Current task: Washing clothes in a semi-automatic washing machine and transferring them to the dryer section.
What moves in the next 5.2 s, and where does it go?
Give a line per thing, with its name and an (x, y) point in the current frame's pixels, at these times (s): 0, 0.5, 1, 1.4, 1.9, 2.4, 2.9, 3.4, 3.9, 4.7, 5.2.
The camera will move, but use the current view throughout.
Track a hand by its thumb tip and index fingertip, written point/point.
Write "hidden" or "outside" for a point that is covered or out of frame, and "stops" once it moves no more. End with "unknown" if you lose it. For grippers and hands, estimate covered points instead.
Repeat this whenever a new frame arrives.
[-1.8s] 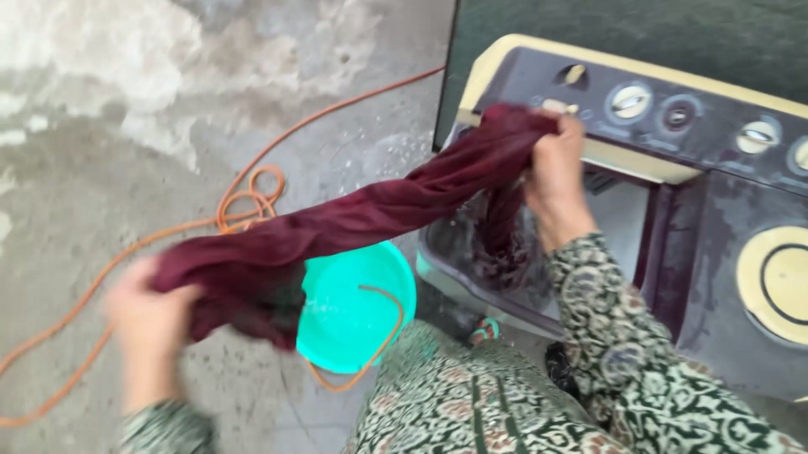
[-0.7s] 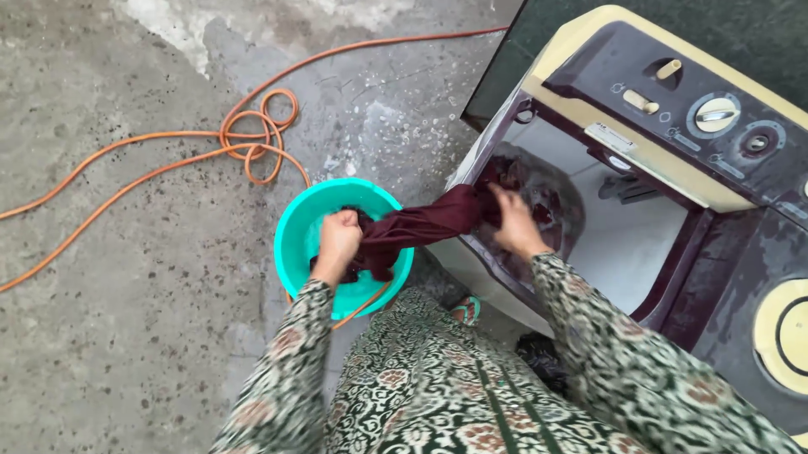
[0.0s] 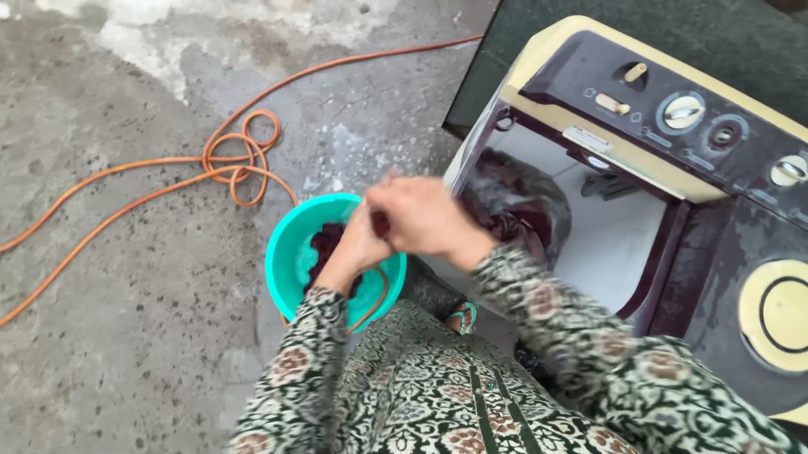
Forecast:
plain maroon garment: (360, 236) (409, 228) (363, 226) (345, 253) (355, 254) stops
maroon and mauve patterned cloth: (515, 230) (515, 230) (515, 230) (515, 230) (515, 230) (515, 230) (515, 230) (515, 230) (502, 244) (536, 223) (627, 152)
left hand: (396, 232)/(385, 195) (388, 221)/(391, 195) (307, 232)/(308, 203) (316, 236)/(325, 215) (410, 195)/(418, 187) (486, 228)/(489, 224) (479, 218)/(474, 214) (477, 224)/(473, 221) (476, 227)/(472, 224) (475, 228)/(474, 221) (511, 227)/(494, 191)
right hand: (402, 220)/(392, 200) (475, 235)/(478, 215) (419, 204)/(423, 188) (382, 237)/(382, 227) (506, 213)/(506, 211) (562, 239)/(557, 238) (509, 244)/(505, 243) (477, 281)/(478, 279) (495, 263)/(528, 245) (481, 232)/(478, 243) outside

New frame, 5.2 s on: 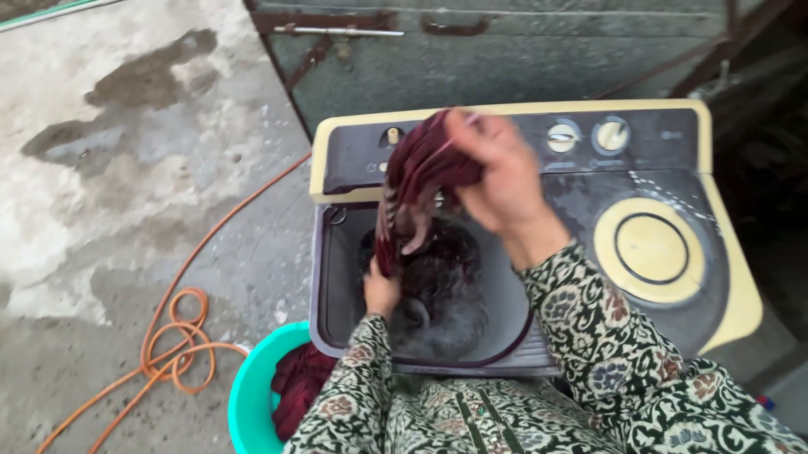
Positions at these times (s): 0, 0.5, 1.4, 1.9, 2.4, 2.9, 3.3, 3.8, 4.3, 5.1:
maroon and mauve patterned cloth: (414, 183) (408, 244) (380, 295) (404, 273) (404, 273) (404, 273) (404, 273) (419, 272) (414, 303) (414, 279)
left hand: (403, 273)/(373, 253) (355, 210)/(362, 174) (333, 295)/(350, 266) (403, 325)/(403, 324) (391, 316)/(388, 323) (388, 312)/(380, 321) (386, 321)/(377, 330) (390, 322)/(382, 328) (391, 318)/(383, 327) (395, 312)/(385, 321)
right hand: (451, 127)/(435, 133) (466, 270)/(462, 246) (440, 328)/(438, 328) (464, 338)/(462, 336) (456, 342)/(456, 342) (444, 323)/(442, 323) (439, 328)/(437, 320) (435, 322)/(428, 308) (441, 338)/(441, 328) (464, 262)/(452, 251)

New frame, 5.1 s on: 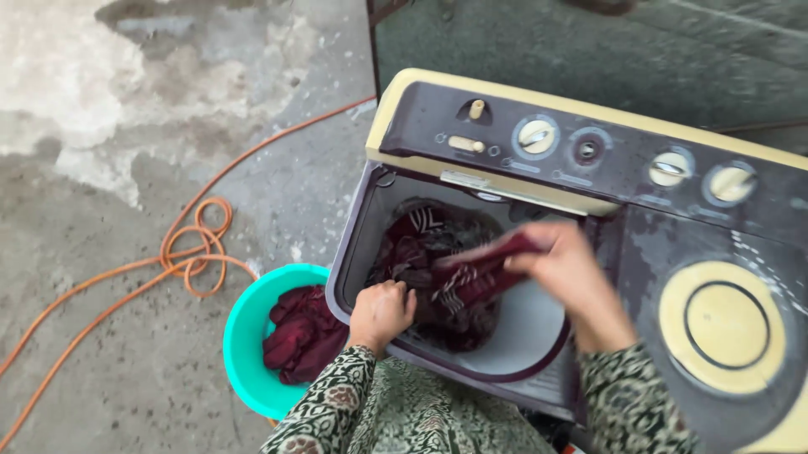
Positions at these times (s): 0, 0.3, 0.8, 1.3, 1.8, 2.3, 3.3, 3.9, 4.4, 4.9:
maroon and mauve patterned cloth: (452, 275) (487, 275) (431, 265) (441, 265) (441, 265) (441, 265) (448, 273) (431, 259) (440, 280) (449, 254)
left hand: (413, 293)/(401, 300) (410, 297)/(399, 303) (407, 299)/(398, 304) (401, 311)/(397, 309) (370, 303)/(371, 301) (382, 293)/(369, 293) (387, 285)/(375, 291) (388, 283)/(375, 289) stops
right hand: (509, 266)/(499, 251) (671, 183)/(706, 133) (469, 255)/(474, 244) (462, 325)/(461, 320) (457, 332)/(453, 329) (434, 302)/(429, 300) (449, 292)/(483, 278) (432, 338)/(435, 339) (454, 303)/(465, 284) (440, 287)/(466, 268)

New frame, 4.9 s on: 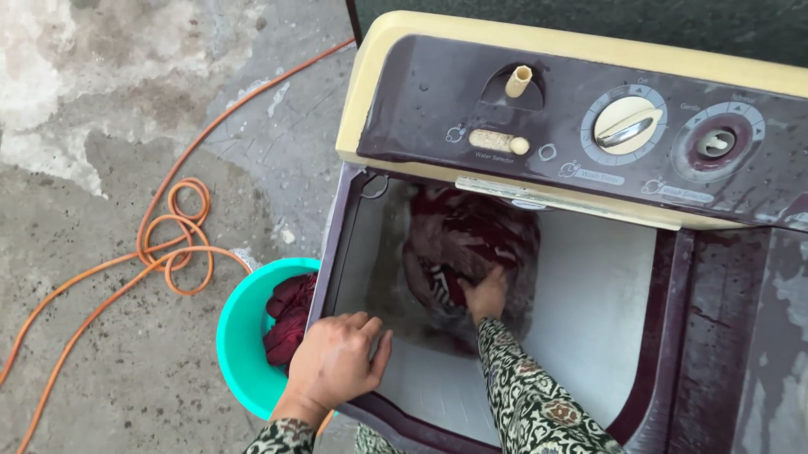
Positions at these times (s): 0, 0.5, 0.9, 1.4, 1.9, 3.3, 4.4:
maroon and mauve patterned cloth: (467, 250) (441, 249) (439, 240) (447, 311) outside outside (285, 353)
left hand: (387, 337)/(367, 344) (383, 342)/(363, 348) (389, 347)/(366, 352) (395, 333)/(380, 330) (508, 365)/(485, 274) outside (427, 368)/(423, 334)
right hand: (455, 284)/(488, 260) (426, 286)/(436, 265) (411, 309)/(424, 283) (496, 374)/(499, 354) unknown

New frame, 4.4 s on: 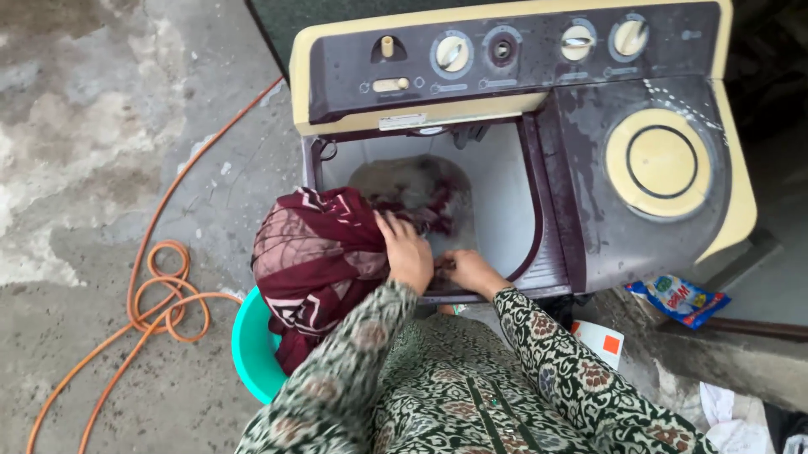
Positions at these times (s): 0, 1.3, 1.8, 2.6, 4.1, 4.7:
maroon and mauve patterned cloth: (322, 256) (331, 260) (333, 261) (348, 245) (355, 242) (314, 242)
left hand: (419, 250)/(409, 234) (361, 242)/(331, 201) (358, 242)/(332, 199) (359, 240)/(323, 202) (363, 242)/(336, 223) (369, 244)/(357, 220)
right hand: (442, 271)/(440, 263) (379, 230)/(357, 235) (377, 234)/(365, 242) (367, 189)/(365, 163) (330, 185)/(325, 169) (337, 262)/(327, 236)

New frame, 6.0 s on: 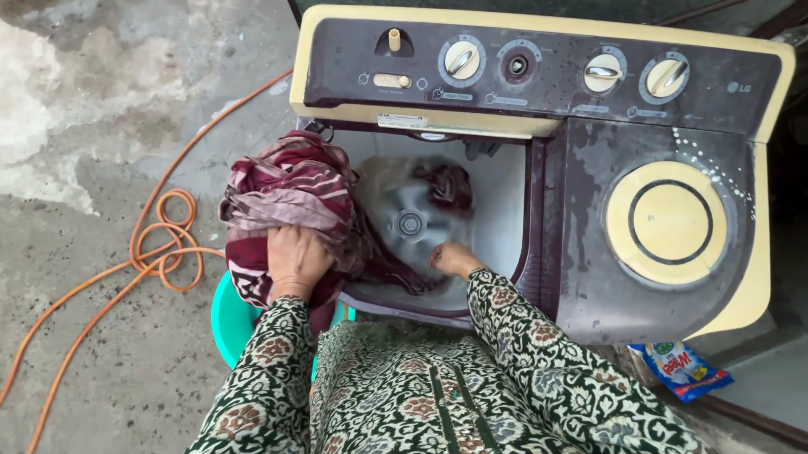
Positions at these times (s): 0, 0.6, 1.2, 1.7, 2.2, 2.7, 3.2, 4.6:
maroon and mauve patterned cloth: (297, 214) (300, 216) (301, 219) (302, 228) (327, 216) (301, 192) (256, 269) (295, 273)
left hand: (330, 240)/(314, 231) (332, 242)/(311, 237) (331, 242)/(316, 239) (333, 254)/(318, 255) (324, 225)/(307, 219) (258, 230)/(266, 222) (170, 296)/(173, 287) (314, 226)/(292, 230)
right hand: (431, 264)/(434, 260) (433, 266)/(435, 263) (427, 269)/(427, 265) (367, 271)/(368, 219) (389, 204)/(388, 194) (311, 149)/(296, 129) (202, 280)/(186, 266) (354, 289)/(348, 258)

